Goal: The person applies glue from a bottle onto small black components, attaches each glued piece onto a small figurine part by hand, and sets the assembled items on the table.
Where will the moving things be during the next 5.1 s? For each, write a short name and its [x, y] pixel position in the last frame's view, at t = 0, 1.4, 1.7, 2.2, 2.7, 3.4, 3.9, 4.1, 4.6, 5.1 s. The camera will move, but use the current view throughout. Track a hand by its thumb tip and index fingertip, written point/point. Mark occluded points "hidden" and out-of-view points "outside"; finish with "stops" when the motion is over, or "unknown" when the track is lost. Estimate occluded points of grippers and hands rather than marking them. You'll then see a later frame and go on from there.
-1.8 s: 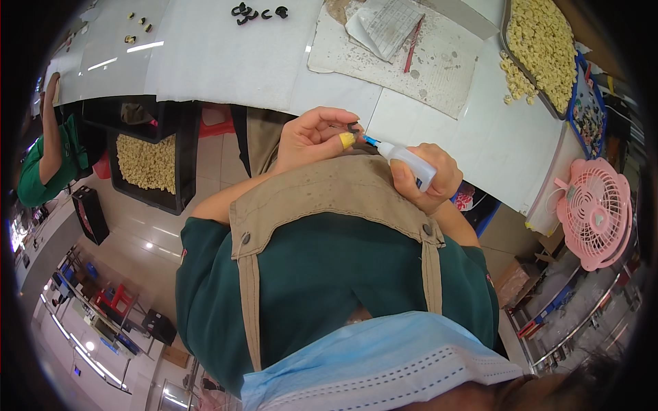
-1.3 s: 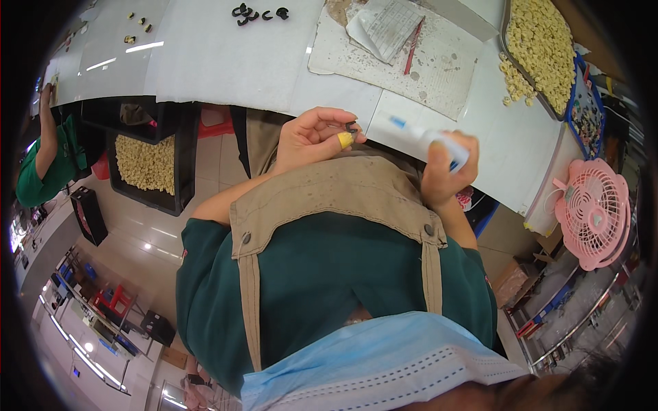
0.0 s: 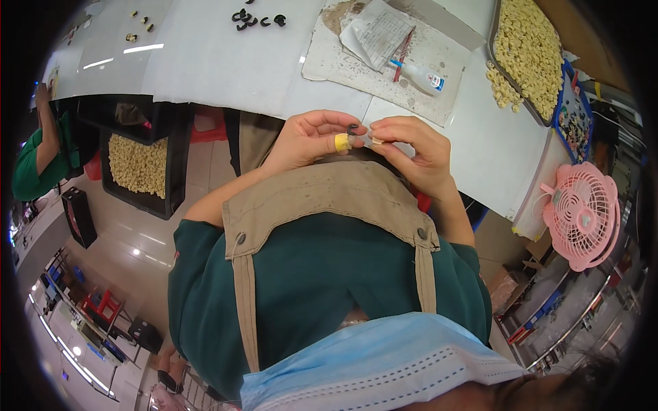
small black curved piece: [353, 128] [355, 151] [353, 148] [355, 141] [352, 138] hidden hidden hidden hidden hidden
small cream figurine part: [376, 140] [361, 153] [358, 151] [356, 147] [352, 144] [183, 43] [127, 24] [127, 24] hidden hidden
left hand: [346, 137]/[354, 120] [355, 156]/[364, 146] [352, 151]/[359, 147] [346, 139]/[366, 140] [342, 135]/[363, 138] [231, 50]/[227, 38] outside [239, 2]/outside [216, 6]/outside [231, 13]/[230, 10]
right hand: [380, 147]/[377, 132] [360, 156]/[362, 142] [356, 158]/[358, 142] [364, 149]/[377, 130] [359, 148]/[378, 122] [371, 135]/[401, 96] [396, 117]/[409, 101] [398, 116]/[407, 105] [396, 114]/[398, 108] [412, 108]/[412, 101]

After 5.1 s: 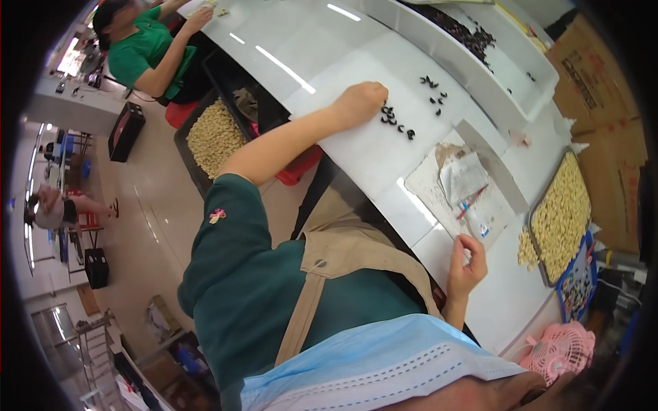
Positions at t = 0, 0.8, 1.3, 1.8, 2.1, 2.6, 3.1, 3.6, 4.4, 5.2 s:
white glue bottle with blue nozzle: [475, 222] [475, 222] [465, 240] [447, 232] [455, 241] [446, 265] [440, 268] stops
small black curved piece: hidden [405, 176] [429, 223] [421, 221] [416, 220] [409, 228] stops
left hand: [380, 102]/[381, 99] [403, 183]/[414, 175] [425, 229]/[434, 223] [420, 235]/[429, 227] [410, 224]/[417, 212] [402, 234]/[412, 223] [402, 240]/[411, 228] stops
right hand: [460, 242]/[462, 237] [483, 224]/[492, 215] [461, 238]/[465, 228] [439, 233]/[448, 227] [444, 244]/[456, 237] [440, 265]/[451, 259] [428, 265]/[444, 260] stops

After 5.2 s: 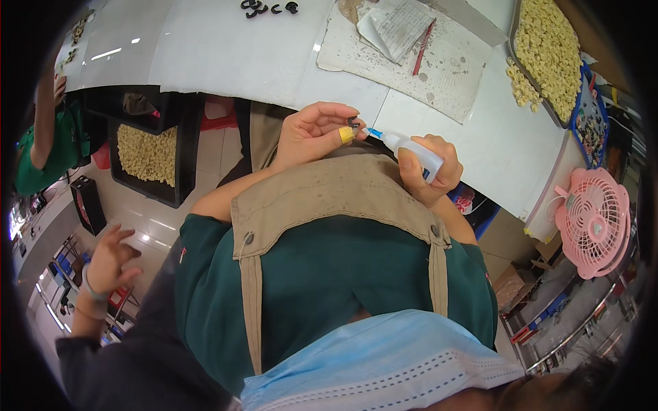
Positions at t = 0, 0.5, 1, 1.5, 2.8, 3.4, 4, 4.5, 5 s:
white glue bottle with blue nozzle: [413, 154] [445, 74] [438, 68] stops
small black curved piece: [353, 121] [345, 114] [347, 111] [356, 109] [362, 136] [357, 108] [359, 137] hidden hidden
left hand: [345, 133]/[353, 113] [344, 126]/[346, 105] [346, 123]/[346, 100] [352, 120]/[355, 96] [360, 149]/[372, 132] [351, 132]/[366, 133] [351, 144]/[374, 139] [356, 153]/[375, 150] [358, 151]/[372, 148]
right hand: [398, 152]/[415, 142] [451, 76]/[458, 76] [516, 105]/[521, 101] [448, 116]/[444, 100] [365, 142]/[357, 132] [360, 114]/[362, 96] [362, 134]/[366, 108] [357, 107]/[355, 75] [365, 118]/[365, 78]

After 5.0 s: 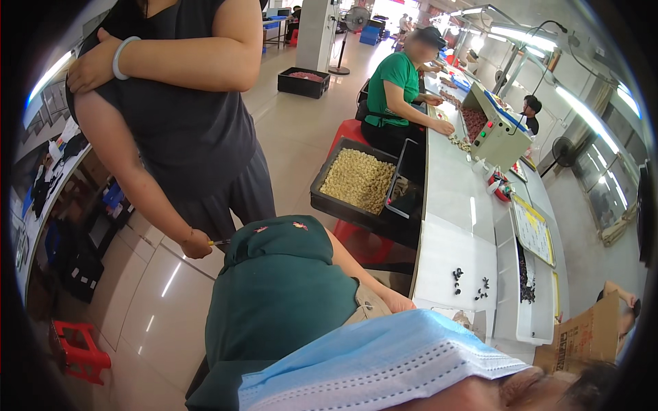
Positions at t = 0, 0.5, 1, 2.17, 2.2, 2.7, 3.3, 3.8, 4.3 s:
small cream figurine part: hidden hidden hidden [432, 317] [433, 318] [433, 323] [456, 254] [465, 215] [465, 215]
small black curved piece: hidden hidden hidden hidden hidden hidden hidden [457, 273] [428, 321]
left hand: [424, 325]/[422, 332] [419, 317]/[417, 325] [411, 301]/[410, 309] [441, 307]/[440, 319] [441, 308]/[440, 320] [437, 317]/[434, 329] [460, 224]/[467, 222] [454, 267]/[460, 268] [428, 317]/[431, 320]
right hand: [422, 331]/[444, 324] [462, 334]/[480, 334] [412, 284]/[421, 266] [440, 321]/[461, 308] [441, 322]/[462, 309] [426, 330]/[451, 325] [431, 366]/[444, 366] [452, 376]/[459, 378] [432, 367]/[441, 373]

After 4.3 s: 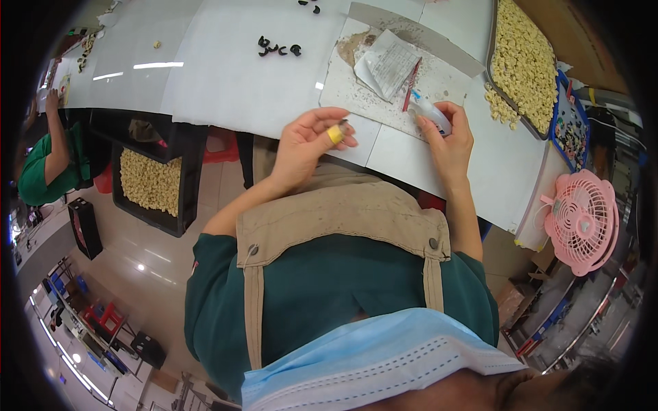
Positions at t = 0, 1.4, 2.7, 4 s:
white glue bottle with blue nozzle: [432, 114] [406, 178] [413, 176] [421, 102]
small black curved piece: [343, 123] [356, 151] [353, 150] [381, 140]
left hand: [338, 130]/[343, 114] [353, 163]/[358, 143] [350, 161]/[355, 142] [371, 145]/[379, 132]
right hand: [422, 120]/[438, 108] [386, 179]/[403, 167] [395, 179]/[411, 167] [395, 156]/[401, 138]

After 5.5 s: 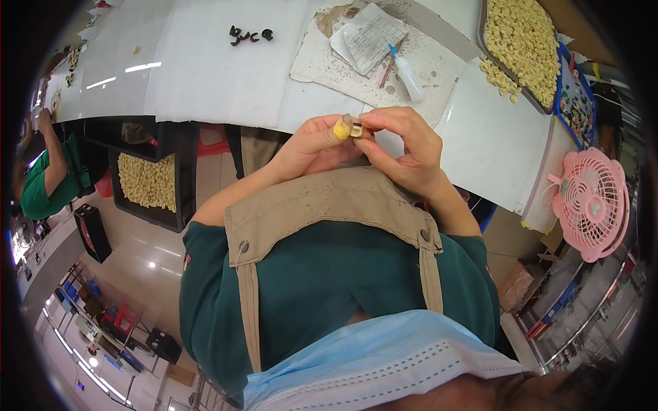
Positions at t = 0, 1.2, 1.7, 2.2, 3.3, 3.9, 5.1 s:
white glue bottle with blue nozzle: [408, 78] [408, 78] [408, 78] [408, 78] [411, 83] [407, 138] [398, 161]
small black curved piece: [357, 124] hidden [143, 53] stops
small cream figurine part: [356, 130] hidden [141, 56] stops
small black curved piece: hidden hidden hidden [229, 21] [314, 90] [337, 129] [341, 132]
left hand: [348, 125]/[372, 132] [148, 55]/[145, 50] [231, 30]/[231, 23] [220, 24]/[226, 13] [315, 100]/[319, 83] [336, 140]/[338, 120] [337, 144]/[341, 123]
right hand: [364, 141]/[368, 118] [372, 111]/[379, 83] [387, 112]/[387, 99] [393, 113]/[393, 104] [407, 93]/[421, 78] [402, 142]/[410, 131] [383, 160]/[399, 150]

